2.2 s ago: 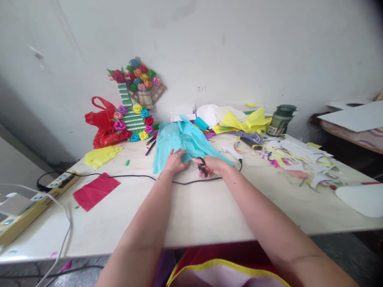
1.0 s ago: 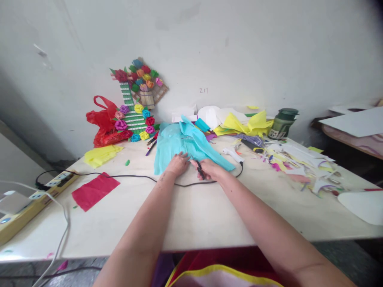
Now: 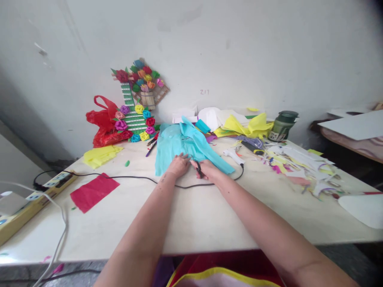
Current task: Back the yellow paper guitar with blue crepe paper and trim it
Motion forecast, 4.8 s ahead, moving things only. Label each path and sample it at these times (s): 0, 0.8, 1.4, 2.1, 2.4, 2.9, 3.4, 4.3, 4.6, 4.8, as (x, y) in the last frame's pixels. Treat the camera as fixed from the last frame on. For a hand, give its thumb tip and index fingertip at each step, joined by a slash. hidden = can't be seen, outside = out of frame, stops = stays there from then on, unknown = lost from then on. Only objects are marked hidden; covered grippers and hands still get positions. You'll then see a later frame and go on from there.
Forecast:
black-handled scissors: (197, 166) (196, 164) (197, 161) (196, 157) (196, 157) (196, 155) (196, 154) (193, 152) stops
right hand: (190, 158)/(195, 167) (189, 158)/(194, 164) (188, 153)/(194, 160) (189, 150)/(193, 158) (188, 151)/(194, 158) (189, 149)/(194, 157) (187, 149)/(193, 155) (186, 149)/(190, 154) stops

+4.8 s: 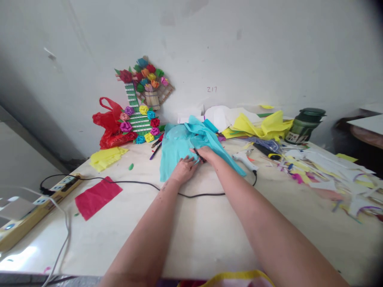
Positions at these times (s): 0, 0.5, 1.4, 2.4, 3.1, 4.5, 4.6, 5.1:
black-handled scissors: (197, 154) (196, 153) (194, 151) (191, 148) stops

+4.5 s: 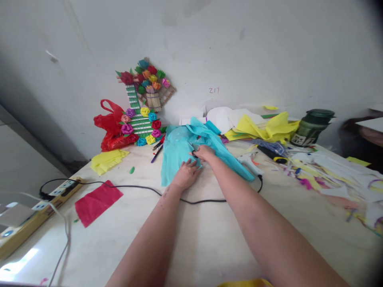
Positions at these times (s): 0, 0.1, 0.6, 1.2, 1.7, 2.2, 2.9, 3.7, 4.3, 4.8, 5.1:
black-handled scissors: (194, 152) (194, 152) (193, 151) (193, 150) (193, 150) (192, 149) (192, 152) (189, 158) (191, 160) (195, 163) (195, 163)
loose blue crepe paper sheet: (208, 140) (208, 140) (209, 140) (209, 139) (209, 140) (209, 139) (211, 140) (212, 137) (210, 136) (212, 127) (200, 122)
left hand: (200, 171)/(201, 170) (200, 171)/(201, 169) (200, 171)/(201, 170) (200, 171)/(202, 169) (200, 171)/(201, 169) (200, 171)/(201, 169) (187, 154)/(191, 157) (189, 155)/(189, 151) (190, 158)/(188, 152) (197, 139)/(185, 127) (192, 124)/(199, 125)
right hand: (190, 153)/(197, 155) (190, 153)/(197, 154) (189, 152)/(196, 153) (189, 151)/(196, 154) (188, 150)/(196, 151) (188, 148)/(195, 150) (189, 153)/(189, 153) (215, 153)/(222, 139) (222, 142)/(221, 131) (227, 127)/(222, 119) (206, 138)/(204, 124)

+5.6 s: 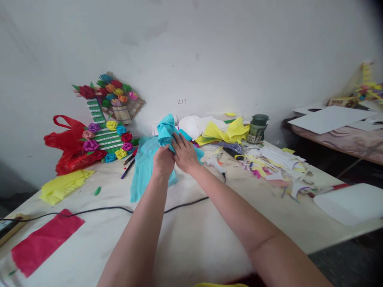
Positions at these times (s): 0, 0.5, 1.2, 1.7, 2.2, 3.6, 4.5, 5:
loose blue crepe paper sheet: (169, 133) (170, 145) (164, 154) (187, 139) (224, 123) (226, 126) stops
white hot glue gun: (214, 163) (214, 163) (214, 163) (214, 163) (214, 163) (214, 163) (217, 164) (201, 153)
left hand: (170, 143)/(172, 140) (160, 143)/(160, 138) (144, 146)/(147, 144) (173, 143)/(177, 143) (190, 153)/(192, 150) (172, 170)/(169, 164) (170, 167)/(171, 170) (183, 162)/(184, 165)
right hand: (175, 152)/(169, 139) (171, 158)/(178, 139) (171, 160)/(174, 160) (197, 141)/(194, 144) (221, 126)/(226, 125) (192, 171)/(190, 167) (213, 165)/(220, 158) (204, 157)/(207, 155)

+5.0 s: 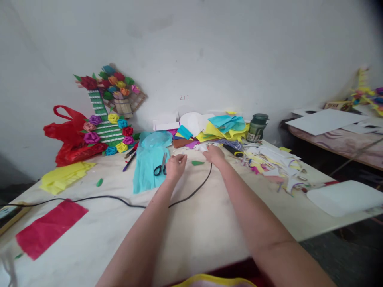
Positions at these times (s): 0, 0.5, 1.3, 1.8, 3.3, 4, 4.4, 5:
white hot glue gun: (203, 148) (167, 142) (157, 146) (154, 144) (164, 143) (171, 145) (172, 146) (177, 142)
left hand: (185, 157)/(186, 159) (174, 146)/(177, 152) (161, 150)/(167, 153) (158, 148)/(164, 150) (167, 145)/(171, 150) (175, 148)/(178, 153) (175, 148)/(178, 154) (180, 145)/(184, 150)
right hand: (206, 152)/(208, 151) (183, 155)/(178, 152) (178, 169)/(173, 170) (173, 171)/(168, 166) (189, 157)/(191, 157) (193, 153)/(196, 153) (185, 157)/(187, 152) (178, 172)/(178, 164)

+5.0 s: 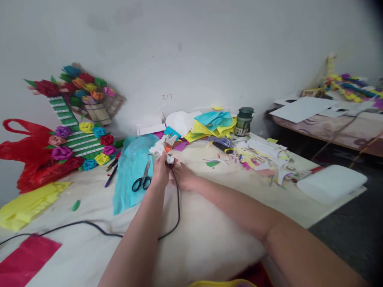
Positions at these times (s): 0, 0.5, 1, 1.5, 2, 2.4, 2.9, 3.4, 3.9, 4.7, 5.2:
white hot glue gun: (162, 148) (190, 147) (194, 146) (193, 148) (192, 148) (188, 146) (188, 146) (188, 147) (194, 145) (193, 146) (194, 149)
black and yellow utility knife: (223, 147) (223, 147) (223, 147) (223, 147) (221, 145) (214, 141) (203, 143) (207, 145) stops
pile of paper scraps: (260, 158) (268, 158) (268, 156) (265, 155) (267, 155) (267, 155) (267, 155) (265, 156) (267, 153) (269, 153) (271, 151)
left hand: (166, 151)/(171, 155) (193, 148)/(197, 154) (197, 151)/(200, 155) (196, 151)/(199, 155) (194, 150)/(198, 154) (189, 149)/(195, 153) (190, 149)/(195, 152) (190, 149)/(195, 153) (197, 147)/(200, 153) (196, 148)/(200, 153) (196, 151)/(201, 156)
right hand: (168, 179)/(168, 170) (216, 160)/(218, 153) (204, 152)/(205, 148) (213, 157)/(215, 157) (227, 148)/(226, 148) (221, 145)/(219, 143) (205, 147)/(207, 144) (216, 163)/(220, 157) (236, 157)/(237, 151) (235, 157)/(230, 153) (232, 161)/(232, 152)

